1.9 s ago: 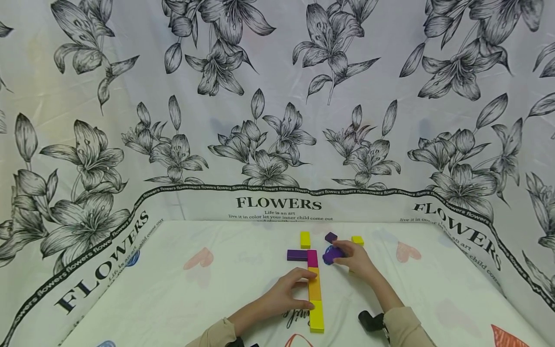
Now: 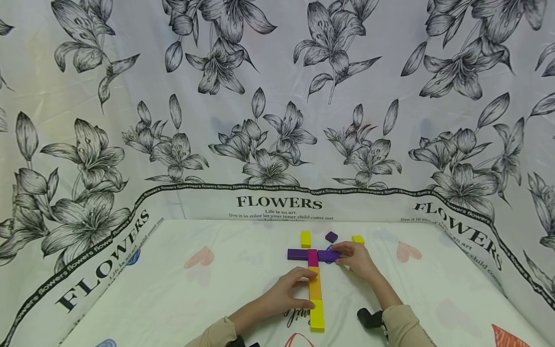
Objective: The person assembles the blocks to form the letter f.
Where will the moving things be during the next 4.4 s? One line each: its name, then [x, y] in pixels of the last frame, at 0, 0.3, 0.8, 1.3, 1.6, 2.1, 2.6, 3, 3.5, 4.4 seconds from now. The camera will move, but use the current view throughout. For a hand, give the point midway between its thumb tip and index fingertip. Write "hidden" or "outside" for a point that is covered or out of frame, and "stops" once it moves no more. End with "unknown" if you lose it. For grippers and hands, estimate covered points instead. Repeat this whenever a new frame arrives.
left hand: [311, 291] [311, 291] [311, 291] [311, 291] [311, 291] [309, 285] [303, 263] [299, 245] [296, 236] [299, 236]
right hand: [329, 255] [328, 255] [328, 255] [325, 252] [318, 263] [309, 276] [309, 279] stops

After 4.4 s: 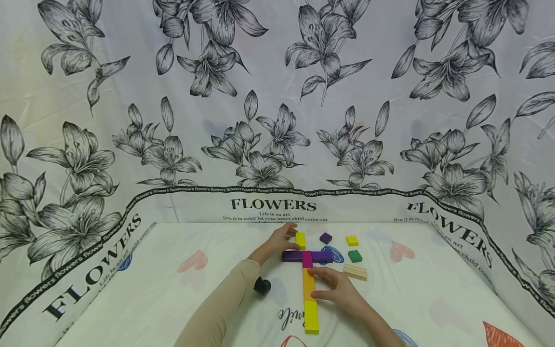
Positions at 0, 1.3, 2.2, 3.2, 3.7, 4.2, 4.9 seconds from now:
right hand: [303, 282] [304, 282] [304, 282] [304, 282] [303, 281] [304, 281] [317, 269]

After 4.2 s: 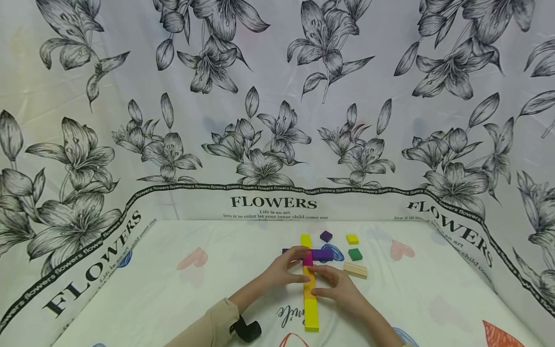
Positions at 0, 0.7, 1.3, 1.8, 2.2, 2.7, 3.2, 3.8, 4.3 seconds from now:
long plain wooden block: [356, 270] [356, 270] [356, 270] [356, 270] [354, 271] [354, 271] [351, 267] [338, 251] [330, 240]
left hand: [304, 265] [307, 278] stops
right hand: [304, 279] [317, 267] [342, 261] [351, 264] [353, 271] [353, 273] [349, 268] [337, 251] [328, 241]

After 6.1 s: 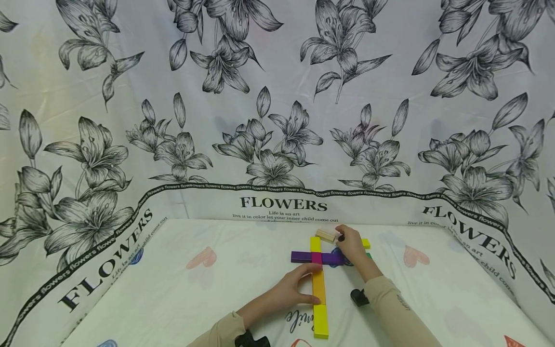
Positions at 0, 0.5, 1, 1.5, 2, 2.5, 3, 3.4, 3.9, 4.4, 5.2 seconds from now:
right hand: [331, 237] [324, 235] [327, 237] [329, 234] [330, 236] [328, 235] [326, 234] [325, 233] [318, 227] [316, 229] [313, 230]

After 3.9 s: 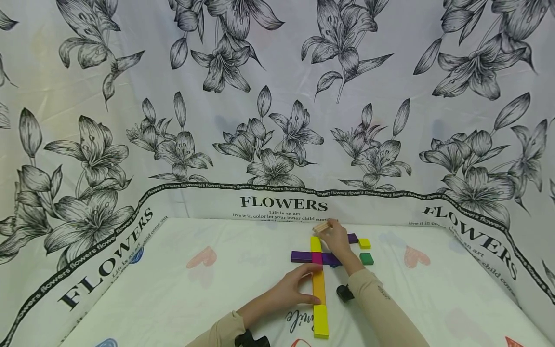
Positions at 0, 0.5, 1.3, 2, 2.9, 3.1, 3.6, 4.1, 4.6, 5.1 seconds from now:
small purple square block: [352, 238] [352, 238] [352, 238] [352, 238] [352, 238] [350, 238] [344, 236] [336, 232] stops
right hand: [318, 227] [316, 229] [313, 230] [305, 234] [344, 233] [350, 238] [346, 237] [337, 232] [333, 232] [331, 232]

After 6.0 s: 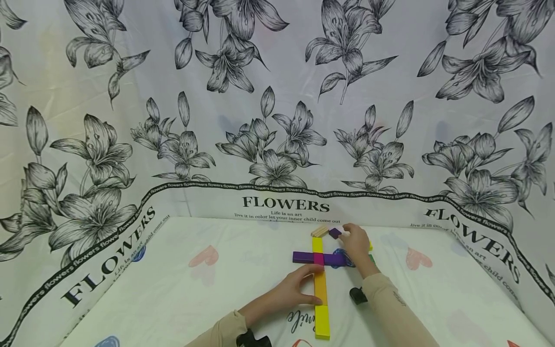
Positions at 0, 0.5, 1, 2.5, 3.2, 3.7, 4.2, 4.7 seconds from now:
small yellow square block: [371, 247] [371, 247] [364, 246] [340, 239] stops
right hand: [337, 232] [354, 239] [364, 246] [337, 242] [339, 241] [356, 247] [367, 264] [360, 257]

